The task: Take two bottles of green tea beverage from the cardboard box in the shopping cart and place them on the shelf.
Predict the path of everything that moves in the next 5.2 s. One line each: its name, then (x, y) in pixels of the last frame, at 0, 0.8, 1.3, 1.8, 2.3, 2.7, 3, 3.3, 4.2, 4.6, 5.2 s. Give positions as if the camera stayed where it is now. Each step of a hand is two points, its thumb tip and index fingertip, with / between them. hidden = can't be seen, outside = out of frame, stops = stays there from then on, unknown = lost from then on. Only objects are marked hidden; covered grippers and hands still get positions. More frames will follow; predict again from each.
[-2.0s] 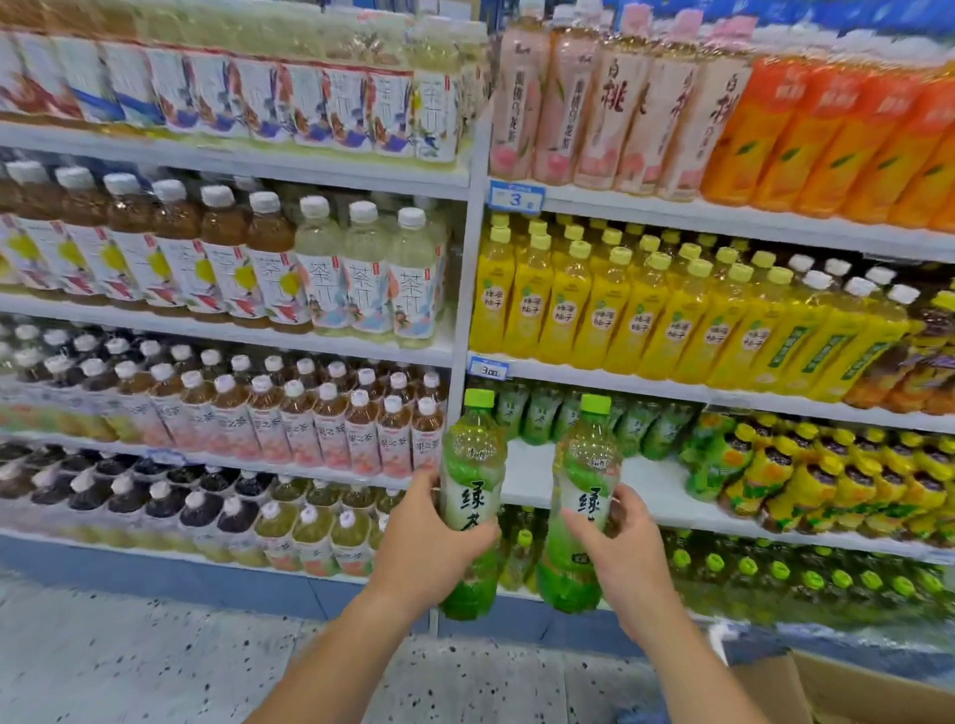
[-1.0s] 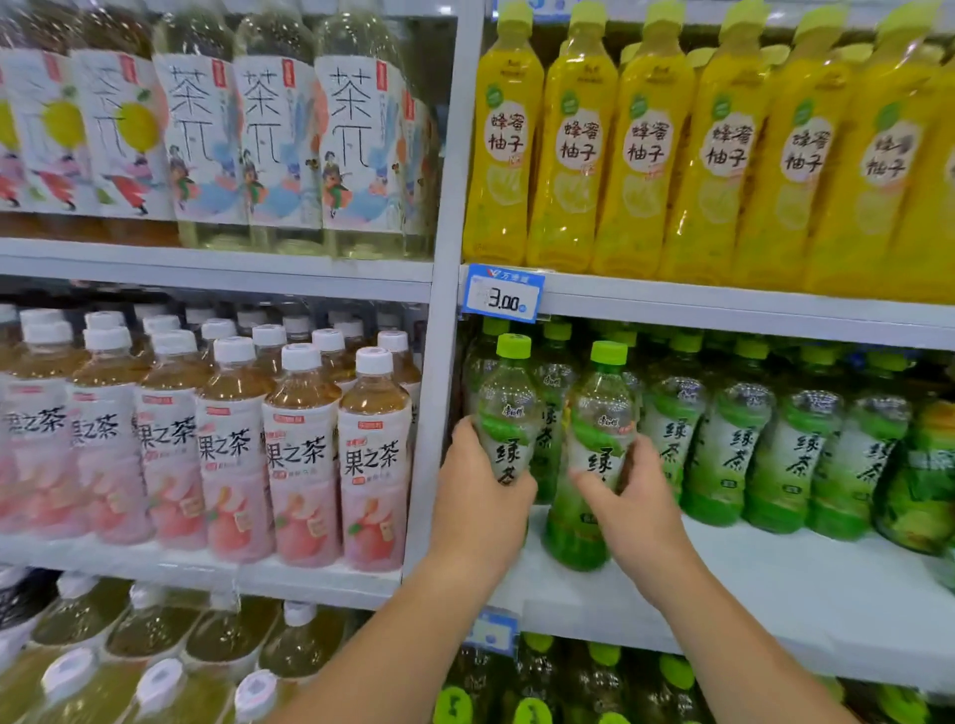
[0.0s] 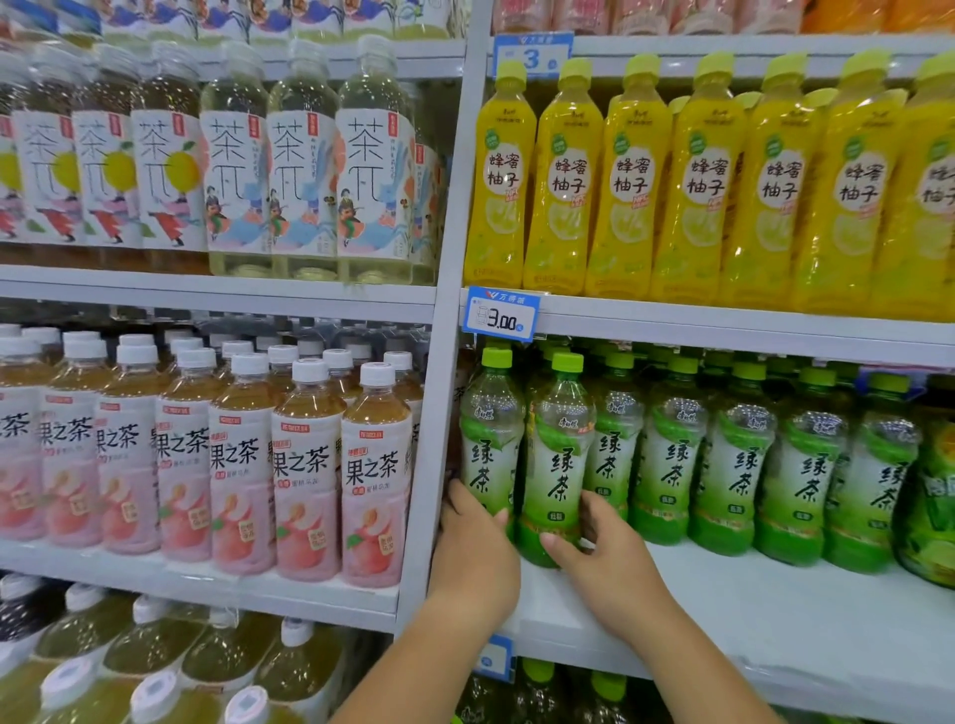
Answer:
left hand: (498, 503)/(461, 483) (501, 506)/(469, 501) (497, 545)/(477, 508) (506, 560)/(491, 521) (508, 600)/(482, 567) (717, 510)/(643, 513) unknown
right hand: (542, 535)/(552, 492) (544, 535)/(554, 508) (544, 530)/(559, 501) (562, 545)/(574, 520) (625, 639)/(633, 613) (927, 597)/(905, 603) unknown

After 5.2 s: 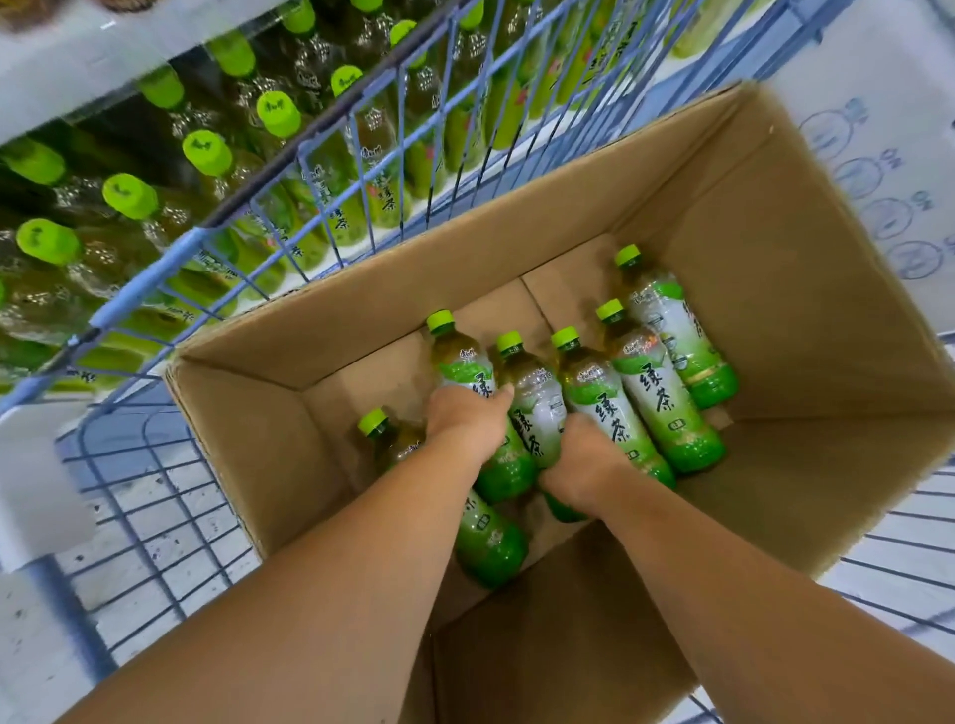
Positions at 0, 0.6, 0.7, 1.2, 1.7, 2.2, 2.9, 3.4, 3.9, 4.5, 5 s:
green tea bottle: (479, 403) (479, 417) (482, 415) (433, 501) hidden hidden hidden hidden outside outside outside
green tea bottle: (539, 421) (547, 434) (551, 435) (613, 495) hidden hidden hidden hidden outside outside outside
left hand: (508, 380)/(470, 405) (505, 404)/(488, 414) (509, 410)/(493, 413) (492, 500)/(471, 505) unknown
right hand: (546, 479)/(561, 436) (530, 466)/(545, 440) (533, 464)/(552, 435) (558, 503)/(566, 477) unknown

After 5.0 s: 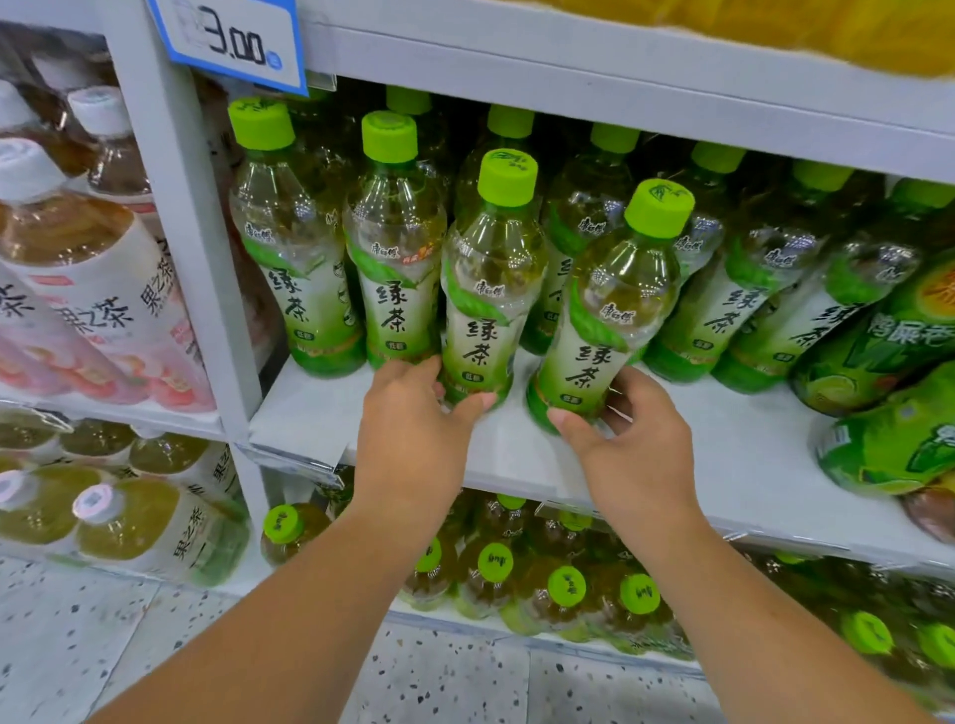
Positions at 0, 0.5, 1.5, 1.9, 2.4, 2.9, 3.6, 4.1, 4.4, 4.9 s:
green tea bottle: (609, 311) (586, 290) (588, 289) (579, 302) stops
left hand: (490, 390)/(458, 397) (489, 378)/(452, 370) (481, 374)/(442, 351) (482, 371)/(450, 355) (489, 521)/(478, 478) unknown
right hand: (551, 410)/(588, 361) (538, 389)/(573, 342) (539, 395)/(567, 345) (549, 394)/(571, 356) (625, 547)/(648, 498) unknown

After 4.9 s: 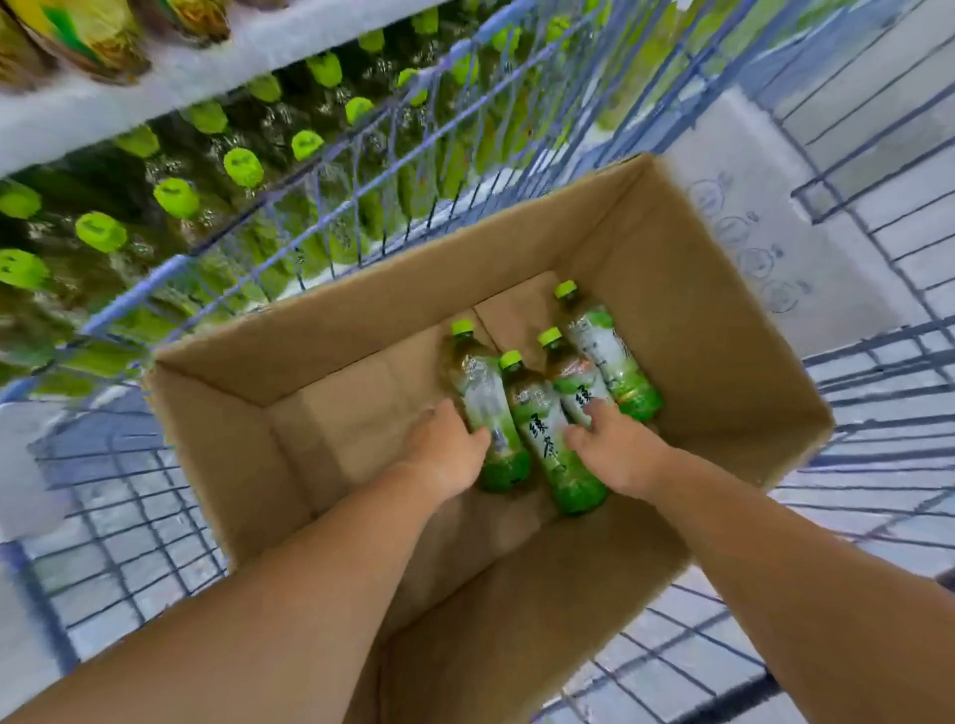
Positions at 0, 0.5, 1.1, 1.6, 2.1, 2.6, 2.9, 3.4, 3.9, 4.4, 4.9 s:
green tea bottle: (486, 406) (492, 413) (459, 426) (400, 415) (41, 580) hidden hidden hidden hidden hidden outside
green tea bottle: (551, 433) (552, 434) (539, 434) (562, 436) (607, 631) hidden hidden hidden hidden hidden outside
left hand: (482, 422)/(462, 415) (505, 415)/(492, 412) (489, 437)/(469, 432) (440, 433)/(421, 417) (197, 677)/(242, 480) unknown
right hand: (564, 418)/(585, 404) (545, 462)/(565, 438) (520, 463)/(531, 448) (536, 474)/(545, 451) (510, 633)/(561, 583) unknown

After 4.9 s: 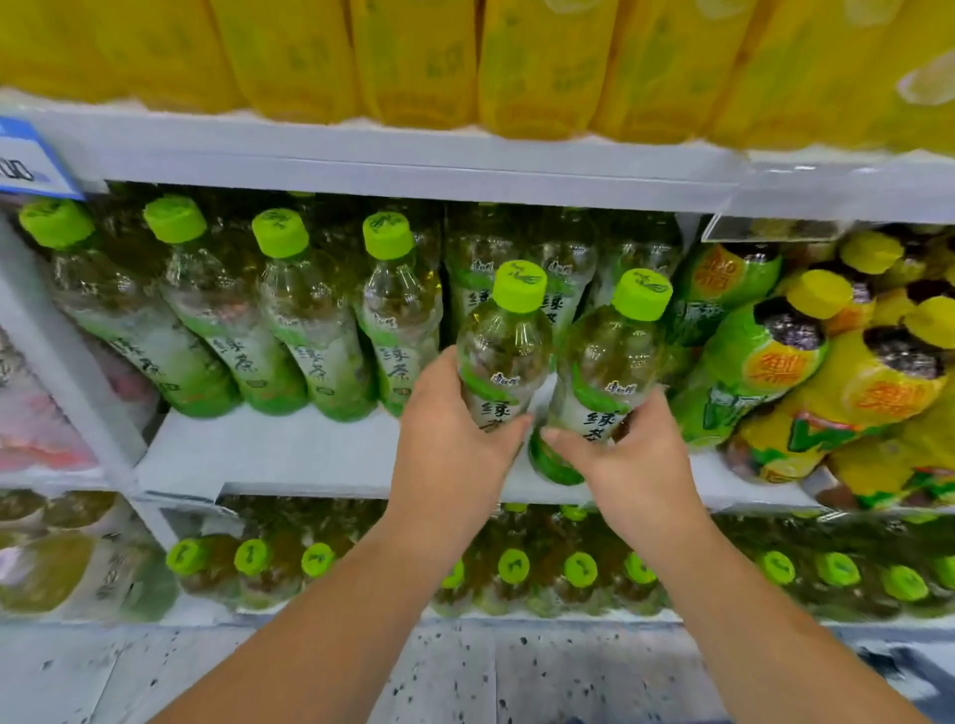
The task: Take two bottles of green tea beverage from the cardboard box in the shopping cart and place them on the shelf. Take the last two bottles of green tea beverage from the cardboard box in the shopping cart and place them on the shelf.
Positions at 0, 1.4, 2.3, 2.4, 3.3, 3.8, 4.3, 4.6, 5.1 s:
green tea bottle: (501, 373) (481, 320) (482, 312) (482, 314) (499, 332) stops
green tea bottle: (600, 381) (572, 332) (570, 325) (573, 328) (570, 336) stops
left hand: (531, 414)/(508, 366) (499, 403)/(451, 399) (496, 404)/(454, 399) (490, 405)/(453, 398) (480, 500)/(476, 483) outside unknown
right hand: (541, 432)/(589, 387) (531, 416)/(555, 377) (534, 412)/(559, 368) (535, 412)/(559, 367) (585, 515)/(594, 479) outside unknown

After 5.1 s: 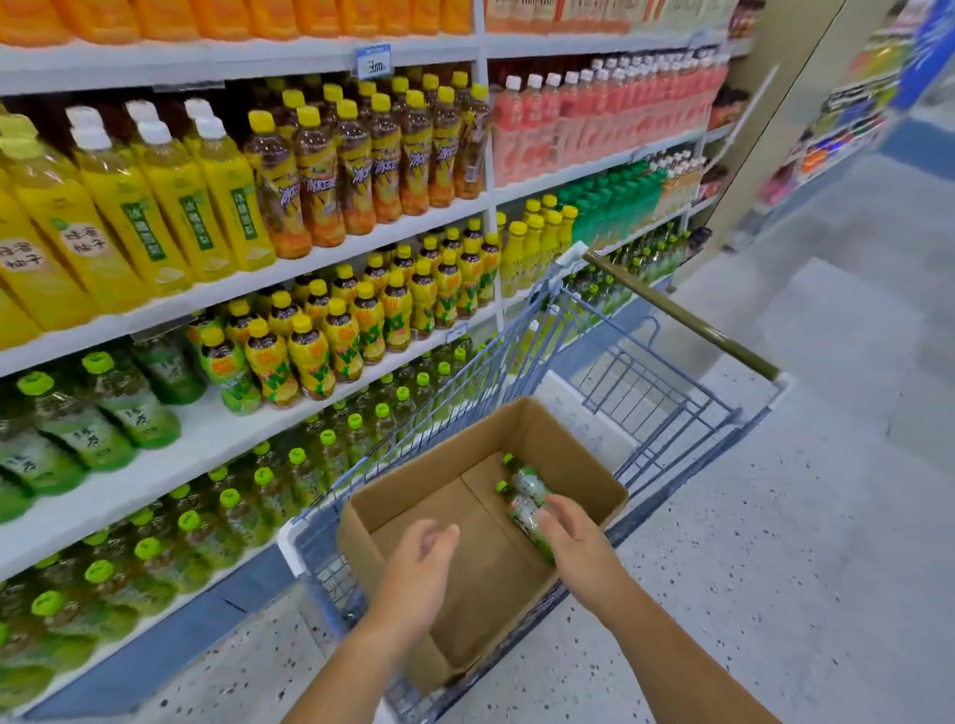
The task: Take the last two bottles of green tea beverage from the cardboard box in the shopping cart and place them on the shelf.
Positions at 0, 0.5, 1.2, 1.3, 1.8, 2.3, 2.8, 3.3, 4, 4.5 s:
green tea bottle: (527, 518) (527, 518) (534, 518) (531, 522) (480, 529) (428, 523) (312, 532) (64, 622) (74, 486) (104, 441)
green tea bottle: (530, 484) (530, 484) (535, 488) (534, 492) (529, 498) (493, 490) (410, 488) (233, 525) (188, 447) (185, 400)
left hand: (455, 518)/(443, 515) (496, 489)/(475, 498) (545, 519)/(540, 521) (545, 523)/(536, 524) (499, 532)/(482, 534) (453, 510)/(426, 517) (328, 524)/(302, 520) (104, 599)/(55, 602) (107, 493)/(69, 483) (131, 451)/(100, 434)
right hand: (540, 506)/(542, 487) (544, 465)/(547, 460) (535, 497)/(542, 493) (533, 503)/(540, 495) (528, 510)/(521, 506) (478, 508)/(483, 497) (379, 515)/(393, 479) (202, 562)/(209, 525) (164, 470)/(171, 440) (170, 426)/(171, 403)

